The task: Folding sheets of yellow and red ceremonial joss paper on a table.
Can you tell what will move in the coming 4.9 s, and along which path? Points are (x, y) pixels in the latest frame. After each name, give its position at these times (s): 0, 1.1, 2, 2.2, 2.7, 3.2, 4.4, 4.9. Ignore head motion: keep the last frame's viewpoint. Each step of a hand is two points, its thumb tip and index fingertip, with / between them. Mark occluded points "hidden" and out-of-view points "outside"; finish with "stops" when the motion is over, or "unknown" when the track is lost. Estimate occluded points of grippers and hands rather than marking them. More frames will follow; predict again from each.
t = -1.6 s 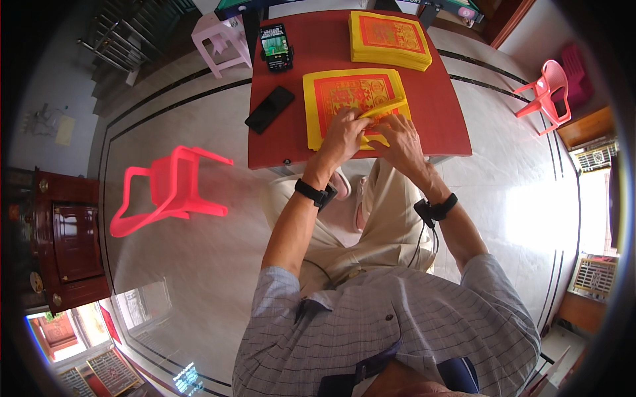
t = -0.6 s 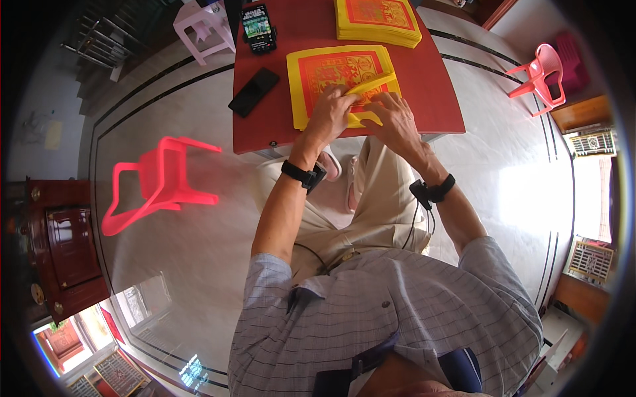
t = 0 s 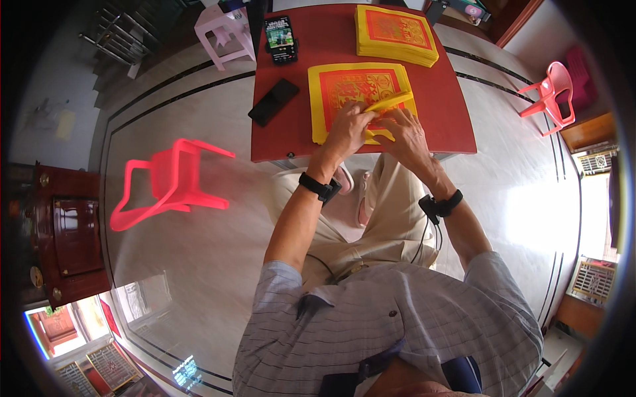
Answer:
bundle of yellow and red joss paper: (361, 96) (361, 97) (362, 98) (363, 97) (362, 96) (358, 126) (363, 128) (399, 81)
left hand: (367, 123)/(378, 113) (379, 130)/(384, 115) (373, 133)/(382, 118) (379, 141)/(378, 126) (312, 102)/(294, 92) (323, 117)/(326, 111) (320, 111)/(310, 118) (322, 113)/(321, 112)
right hand: (379, 138)/(377, 124) (406, 120)/(411, 113) (403, 106)/(402, 108) (403, 106)/(400, 107) (410, 106)/(401, 104) (401, 124)/(396, 121) (397, 139)/(396, 140) (438, 99)/(430, 99)

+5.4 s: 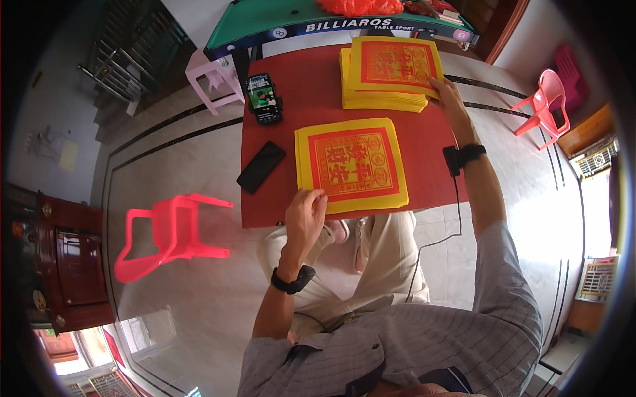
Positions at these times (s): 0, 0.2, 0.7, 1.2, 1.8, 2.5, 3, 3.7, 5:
bundle of yellow and red joss paper: (396, 65) (388, 64) (383, 69) (386, 72) (383, 74) stops
left hand: (324, 196)/(321, 191) (323, 197)/(320, 193) (324, 198)/(321, 194) (324, 197)/(322, 193) (323, 199)/(320, 195) (285, 166)/(288, 163) (282, 181)/(279, 178) (306, 190)/(303, 186) (303, 191)/(303, 190)
right hand: (430, 76)/(425, 78) (419, 72)/(415, 75) (415, 75)/(411, 77) (414, 77)/(414, 81) (414, 84)/(422, 84) (308, 299)/(297, 263) (288, 314)/(287, 284) (291, 315)/(291, 285) (305, 315)/(302, 281)

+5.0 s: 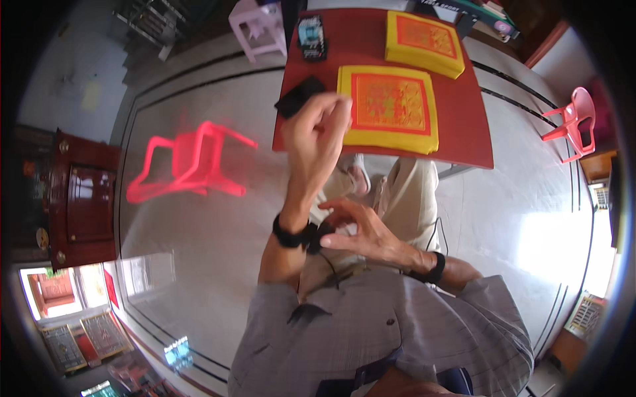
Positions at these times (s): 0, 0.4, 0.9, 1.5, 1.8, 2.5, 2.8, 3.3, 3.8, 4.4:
left hand: (346, 103)/(346, 104) (338, 388)/(415, 278) (357, 381)/(430, 269) (386, 130)/(385, 130) (392, 131)/(389, 125) (395, 138)/(388, 127) (393, 134)/(388, 122) (392, 131)/(391, 118) (389, 128)/(391, 117) (384, 122)/(391, 117)
right hand: (322, 242)/(323, 209) (382, 204)/(377, 195) (400, 185)/(397, 178) (410, 177)/(411, 174) (424, 169)/(416, 175) (435, 127)/(429, 129) (436, 129)/(432, 131) (437, 127)/(433, 127) (435, 140)/(433, 138) (434, 152)/(434, 144)

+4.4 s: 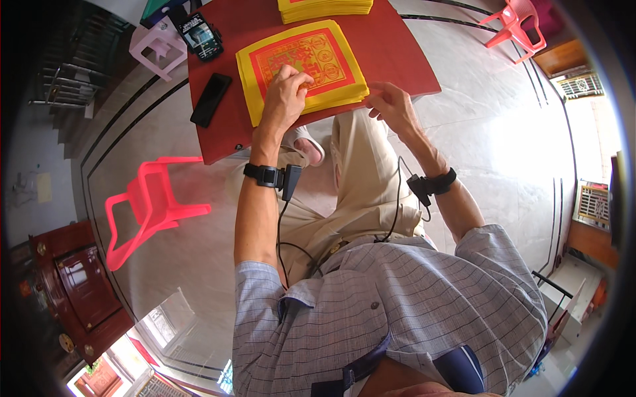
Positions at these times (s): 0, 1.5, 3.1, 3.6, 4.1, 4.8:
left hand: (305, 88)/(310, 80) (314, 88)/(314, 83) (294, 96)/(334, 69) (324, 98)/(322, 82) (322, 98)/(321, 81) (312, 88)/(316, 78)
right hand: (370, 98)/(367, 89) (373, 106)/(369, 93) (361, 88)/(361, 76) (359, 89)/(360, 80) (364, 92)/(364, 83) (357, 110)/(357, 100)

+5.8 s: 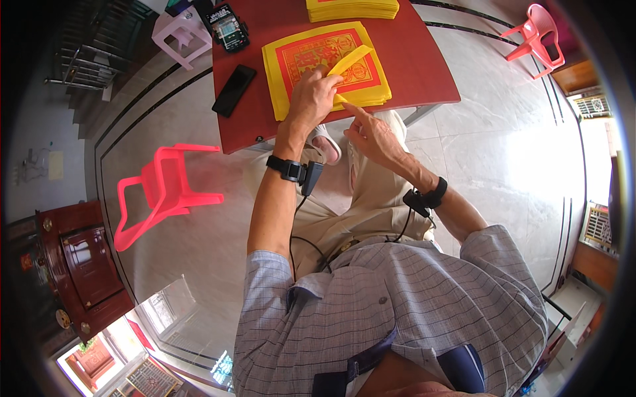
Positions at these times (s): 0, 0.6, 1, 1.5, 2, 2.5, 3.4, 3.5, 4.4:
left hand: (333, 88)/(339, 78) (333, 90)/(339, 78) (334, 89)/(341, 78) (336, 97)/(354, 73) (328, 99)/(344, 89) (339, 97)/(339, 82) stops
right hand: (350, 133)/(346, 104) (349, 133)/(345, 107) (349, 129)/(348, 100) (359, 108)/(358, 90) (364, 89)/(359, 72) (390, 98)/(385, 90) (356, 101)/(352, 83) (350, 102)/(346, 85) (358, 94)/(349, 84)

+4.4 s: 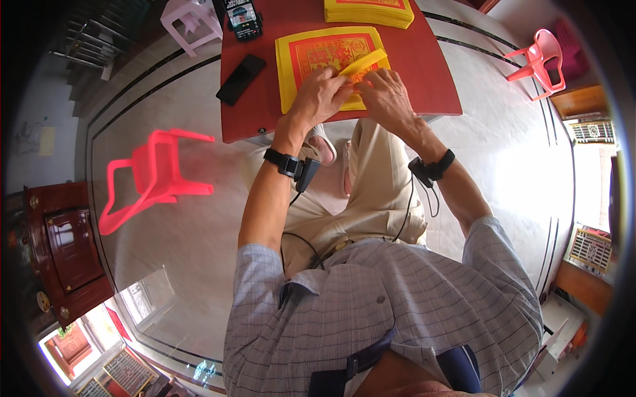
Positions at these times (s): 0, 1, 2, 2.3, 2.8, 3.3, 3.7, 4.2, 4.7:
left hand: (350, 89)/(351, 80) (346, 96)/(351, 78) (336, 87)/(350, 76) (339, 87)/(351, 75) (343, 89)/(350, 78) (336, 88)/(367, 71) (346, 96)/(349, 81) (336, 87)/(347, 79) (336, 86)/(349, 77)
right hand: (364, 97)/(357, 85) (405, 65)/(407, 60) (359, 104)/(359, 93) (348, 103)/(345, 90) (367, 96)/(363, 87) (378, 56)/(379, 49) (400, 76)/(401, 73) (377, 111)/(375, 103) (352, 104)/(349, 91)

